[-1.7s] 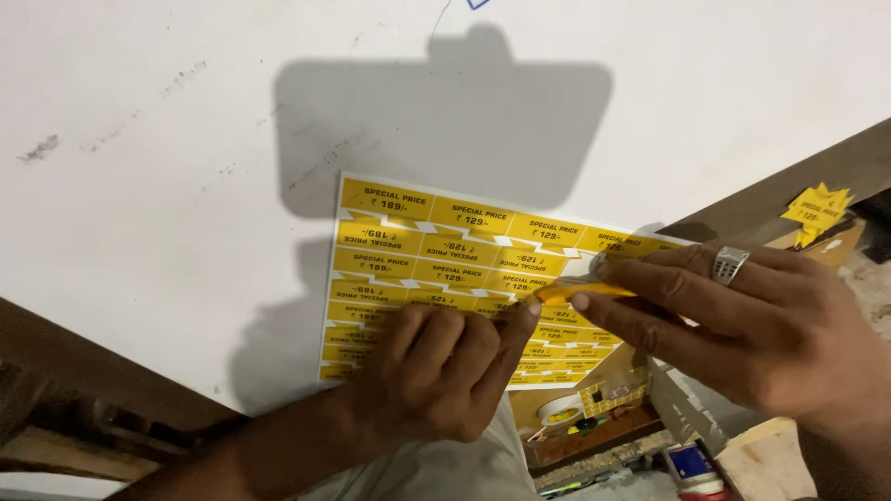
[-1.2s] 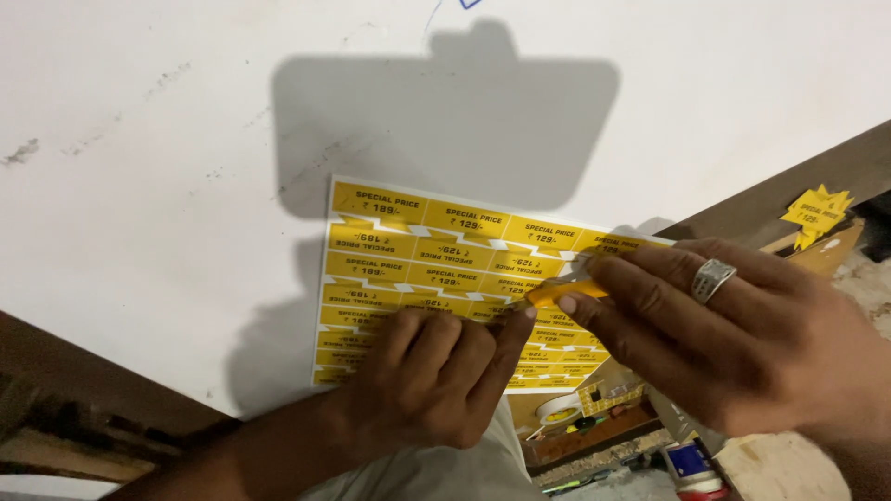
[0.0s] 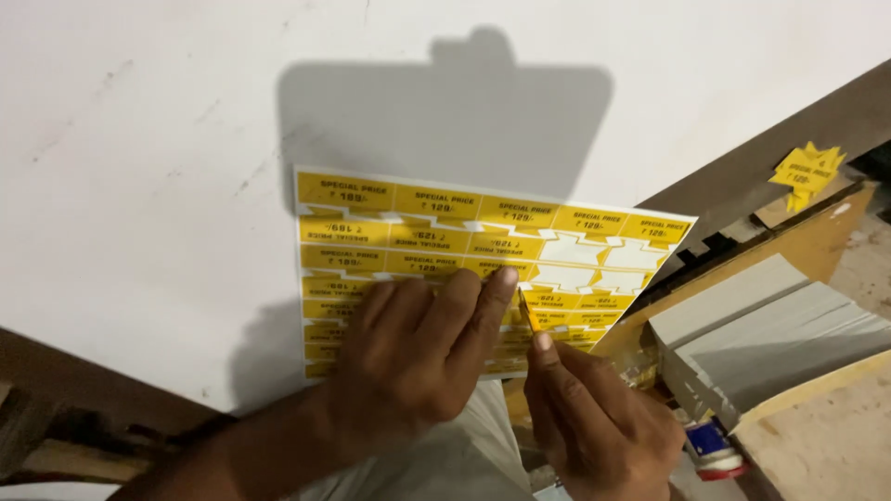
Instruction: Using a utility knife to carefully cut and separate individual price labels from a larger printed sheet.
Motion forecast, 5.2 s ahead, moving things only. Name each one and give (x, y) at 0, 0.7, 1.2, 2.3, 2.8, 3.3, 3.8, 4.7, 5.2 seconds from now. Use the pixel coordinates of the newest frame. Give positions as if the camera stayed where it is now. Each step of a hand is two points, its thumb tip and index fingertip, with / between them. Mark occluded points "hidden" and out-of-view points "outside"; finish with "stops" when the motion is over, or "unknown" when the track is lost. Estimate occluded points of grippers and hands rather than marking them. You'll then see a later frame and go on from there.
yellow utility knife: (540, 334) (551, 318) (567, 319) (585, 316) (586, 304) (589, 301) (573, 315) (585, 295) (588, 272)
left hand: (473, 311)/(501, 266) (475, 314)/(493, 274) (460, 298)/(481, 278) (468, 338)/(481, 306) (476, 338)/(482, 311) (475, 328)/(479, 302) (481, 329)/(480, 305) (471, 332)/(473, 307) (458, 335)/(466, 307)
right hand: (537, 361)/(539, 333) (566, 335)/(563, 305) (585, 335)/(580, 308) (604, 343)/(586, 301) (602, 343)/(578, 282) (606, 321)/(582, 281) (579, 325)/(561, 296) (614, 306)/(569, 279) (628, 313)/(577, 262)

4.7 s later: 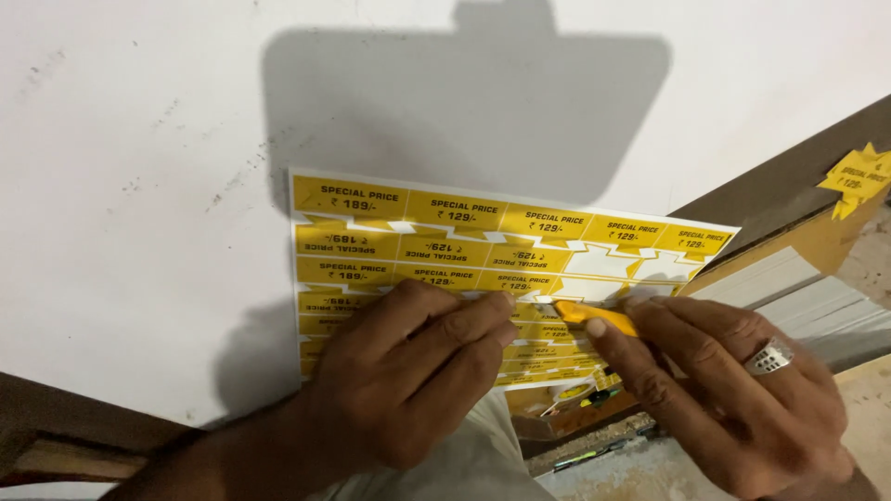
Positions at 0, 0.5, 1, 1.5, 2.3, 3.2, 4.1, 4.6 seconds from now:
sheet of yellow price labels: (490, 291) (488, 294) (484, 299) (479, 298) (486, 296) (451, 289) (487, 288) (531, 342)
yellow utility knife: (613, 321) (617, 297) (627, 328) (615, 324) (631, 311) (706, 306) (687, 297) hidden
left hand: (491, 357)/(495, 333) (476, 361)/(489, 333) (488, 348)/(498, 316) (483, 334)/(519, 291) (494, 347)/(497, 347) (546, 451)/(519, 433) (591, 500)/(600, 488) (546, 314)/(594, 286)
right hand: (642, 334)/(599, 306) (657, 344)/(608, 287) (639, 331)/(612, 302) (622, 340)/(605, 301) (646, 323)/(648, 294) (704, 317)/(700, 284) (652, 308)/(655, 299) (790, 430)/(721, 358)

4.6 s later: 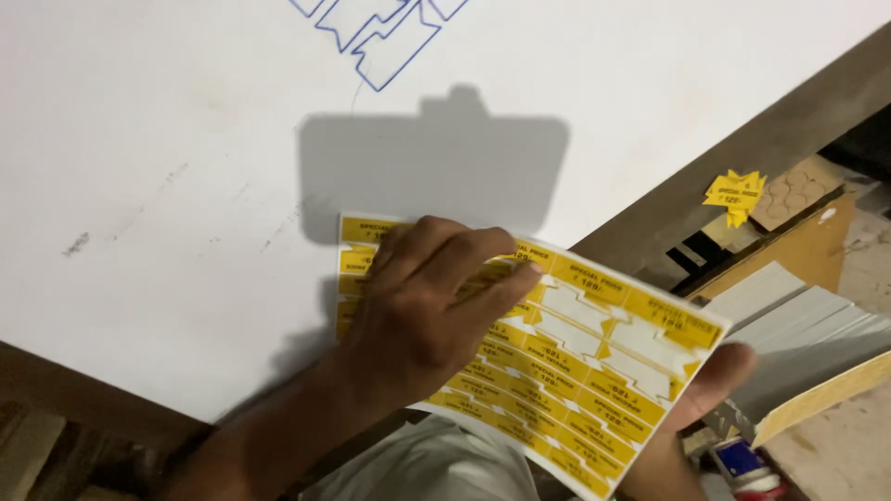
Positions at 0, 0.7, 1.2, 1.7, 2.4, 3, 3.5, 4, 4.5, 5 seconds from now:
sheet of yellow price labels: (518, 348) (517, 337) (507, 337) (475, 311) (470, 309) (468, 315) (474, 315) (482, 312) (487, 306) (482, 303)
yellow utility knife: hidden hidden (692, 328) (567, 323) (562, 313) (568, 306) (575, 305) (551, 328) (569, 321) (579, 320)
left hand: (503, 300)/(530, 271) (502, 313)/(514, 285) (499, 300)/(500, 275) (496, 298)/(507, 264) (505, 296)/(504, 269) (505, 288)/(497, 265) (489, 286)/(488, 280) (478, 301)/(490, 280) (488, 303)/(496, 259) (491, 296)/(494, 244)
right hand: (756, 398)/(684, 342) (644, 389)/(615, 315) (679, 386)/(628, 306) (568, 347)/(557, 304) (562, 335)/(551, 296) (564, 324)/(561, 289) (568, 317)/(563, 288) (510, 287)/(530, 230) (518, 286)/(562, 223) (507, 289)/(565, 228)

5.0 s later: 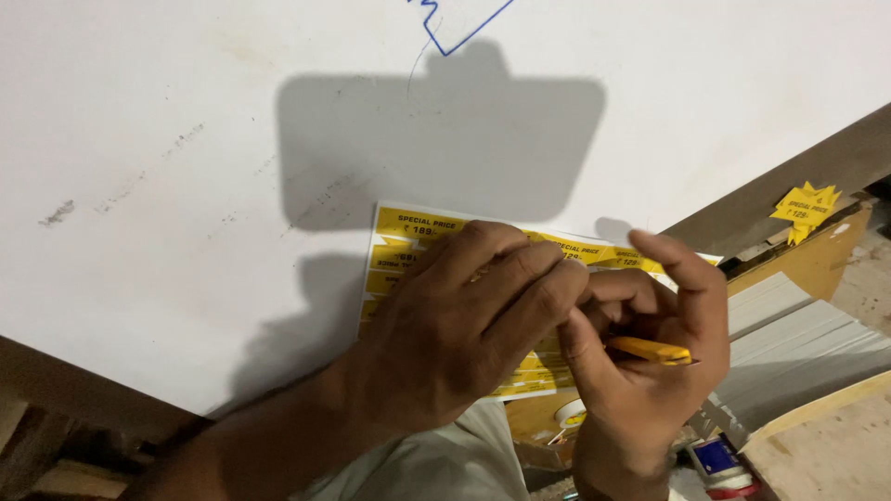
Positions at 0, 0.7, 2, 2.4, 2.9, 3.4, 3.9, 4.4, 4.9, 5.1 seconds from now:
sheet of yellow price labels: (522, 309) (522, 313) (538, 314) (534, 311) (536, 310) (541, 307) (536, 306) stops
yellow utility knife: (650, 351) (609, 303) (592, 299) (592, 299) (600, 301) (598, 297) (593, 303) (628, 341) (639, 358) (644, 363)
left hand: (557, 317)/(576, 265) (554, 302)/(536, 286) (554, 297)/(564, 278) (557, 314)/(570, 284) (553, 298)/(569, 263) (554, 296)/(571, 262) (555, 298)/(566, 263) (546, 298)/(539, 290) (531, 305)/(545, 254) (538, 294)/(537, 261)
right hand: (568, 306)/(640, 245) (623, 318)/(620, 275) (594, 321)/(597, 285) (587, 307)/(591, 283) (590, 315)/(594, 286) (597, 311)/(600, 282) (592, 328)/(601, 298) (628, 331)/(622, 276) (564, 308)/(572, 282) (572, 303)/(579, 287)

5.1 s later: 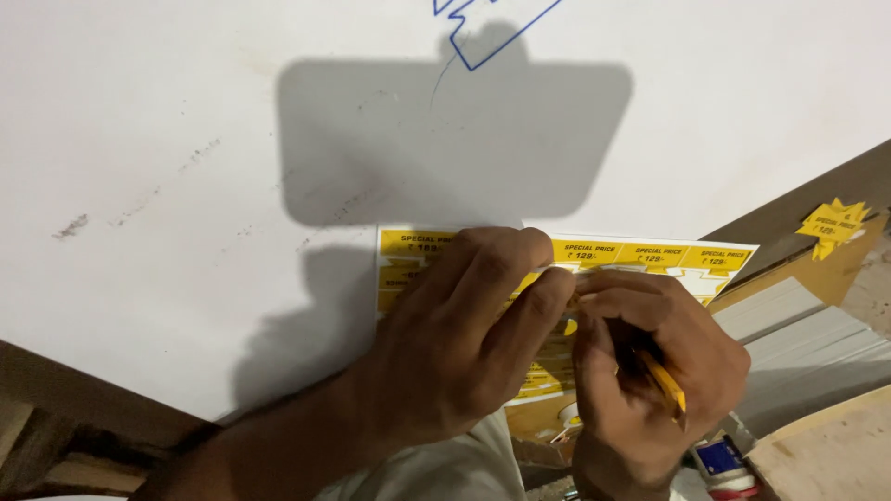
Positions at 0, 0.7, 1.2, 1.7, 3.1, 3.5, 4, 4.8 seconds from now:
yellow utility knife: (661, 381) (696, 384) (710, 389) (711, 387) (613, 321) (617, 325) (690, 330) (710, 289)
left hand: (554, 304)/(556, 270) (558, 296)/(542, 256) (555, 303)/(551, 282) (537, 304)/(552, 280) (553, 301)/(546, 281) (549, 298)/(546, 270) (549, 296)/(543, 278) (539, 307)/(562, 265)
right hand: (587, 314)/(596, 298) (581, 297)/(628, 307) (592, 300)/(655, 303) (588, 294)/(665, 267) (614, 336)/(602, 301) (646, 339)/(618, 306) (635, 326)/(700, 288) (620, 288)/(730, 247)

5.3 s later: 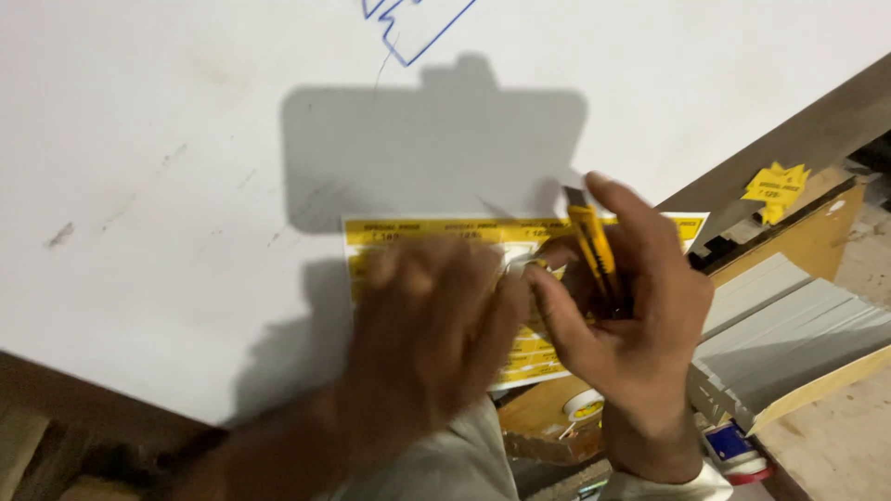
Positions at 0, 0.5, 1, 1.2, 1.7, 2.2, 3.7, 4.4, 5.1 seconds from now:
sheet of yellow price labels: (512, 303) (534, 310) (532, 327) (526, 322) (509, 308) (521, 324) hidden hidden hidden
yellow utility knife: (596, 250) (566, 253) (548, 267) (535, 278) (763, 247) (751, 221) outside outside outside
single yellow price label: (528, 264) (512, 277) (508, 281) (538, 271) (619, 244) (635, 178) hidden hidden hidden
left hand: (504, 312)/(516, 275) (516, 333)/(506, 286) (509, 335)/(507, 297) (509, 327)/(495, 297) (494, 318)/(490, 272) (504, 315)/(492, 277) unknown
right hand: (531, 265)/(601, 177) (515, 268)/(552, 194) (506, 285)/(529, 220) (495, 288)/(505, 224) (655, 228)/(705, 206) (648, 174)/(744, 131) outside outside outside

